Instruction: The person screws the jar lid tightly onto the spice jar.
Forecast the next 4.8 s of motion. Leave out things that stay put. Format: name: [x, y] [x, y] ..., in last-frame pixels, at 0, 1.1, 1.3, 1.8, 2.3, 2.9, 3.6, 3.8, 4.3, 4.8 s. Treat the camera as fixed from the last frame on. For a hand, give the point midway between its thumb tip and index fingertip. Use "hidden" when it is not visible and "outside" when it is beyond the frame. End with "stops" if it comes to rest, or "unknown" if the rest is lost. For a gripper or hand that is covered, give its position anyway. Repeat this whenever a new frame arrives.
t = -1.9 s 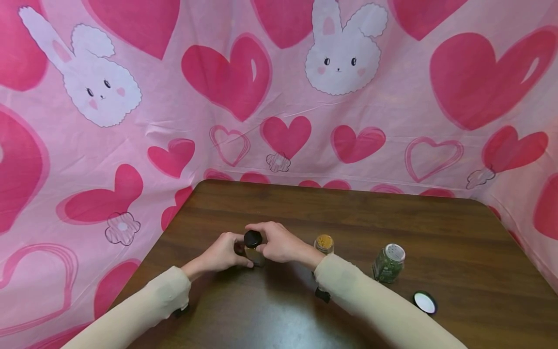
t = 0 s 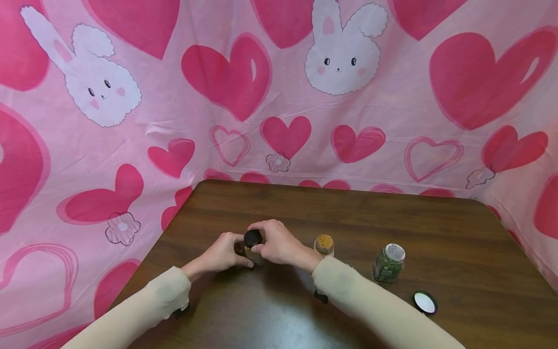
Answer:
left hand: [252, 261] [253, 260] [253, 261] [253, 261] [253, 261] [253, 261] [250, 254] [245, 253] [235, 252] [250, 264]
right hand: [248, 244] [248, 244] [247, 244] [248, 243] [248, 243] [253, 244] [262, 246] [263, 247] [267, 254] [273, 258]

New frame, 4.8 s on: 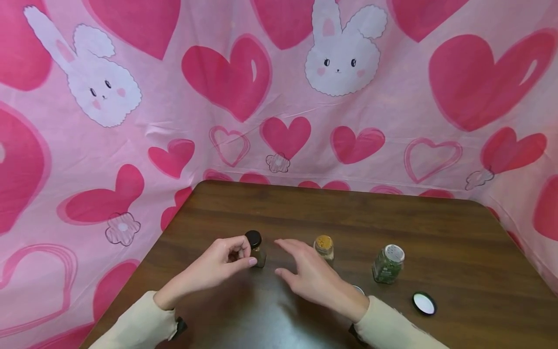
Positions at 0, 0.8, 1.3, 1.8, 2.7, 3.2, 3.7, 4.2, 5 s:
left hand: [249, 264] [273, 276] [284, 276] [294, 272] [304, 271] [310, 269] [315, 261] [318, 256] unknown
right hand: [272, 259] [283, 267] [291, 270] [297, 271] [309, 273] [317, 277] [332, 278] [338, 281] [346, 284]

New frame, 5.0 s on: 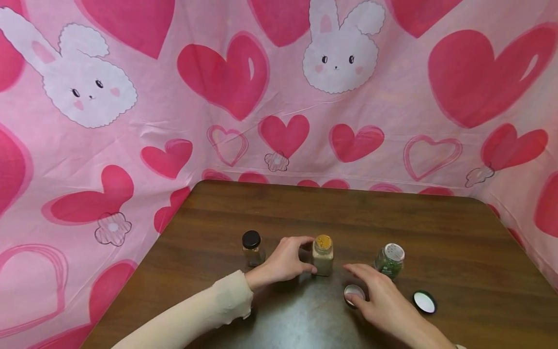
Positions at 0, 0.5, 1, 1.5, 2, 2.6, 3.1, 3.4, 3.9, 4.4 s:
right hand: [345, 284] [349, 287] [350, 293] [351, 295] [352, 298] [351, 299] [350, 300] stops

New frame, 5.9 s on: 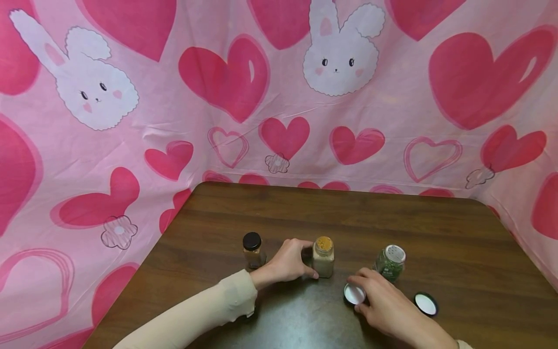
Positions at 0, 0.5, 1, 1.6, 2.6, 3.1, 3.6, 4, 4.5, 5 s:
silver metal jar lid: [354, 293] [353, 286] [353, 279] [350, 271] [346, 261] [343, 257] [342, 255] stops
right hand: [352, 299] [350, 292] [350, 285] [346, 276] [342, 266] [339, 262] [339, 260] [338, 259] [338, 257] [338, 253]

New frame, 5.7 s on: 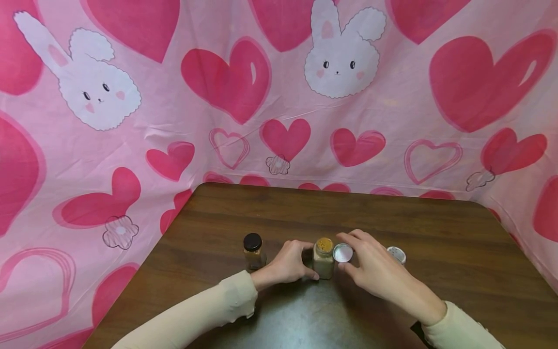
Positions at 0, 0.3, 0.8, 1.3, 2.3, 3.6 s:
silver metal jar lid: [343, 253] [341, 251] [339, 249] [337, 248] [329, 245] [323, 245]
right hand: [339, 252] [338, 250] [335, 248] [331, 247] [323, 245] [319, 247]

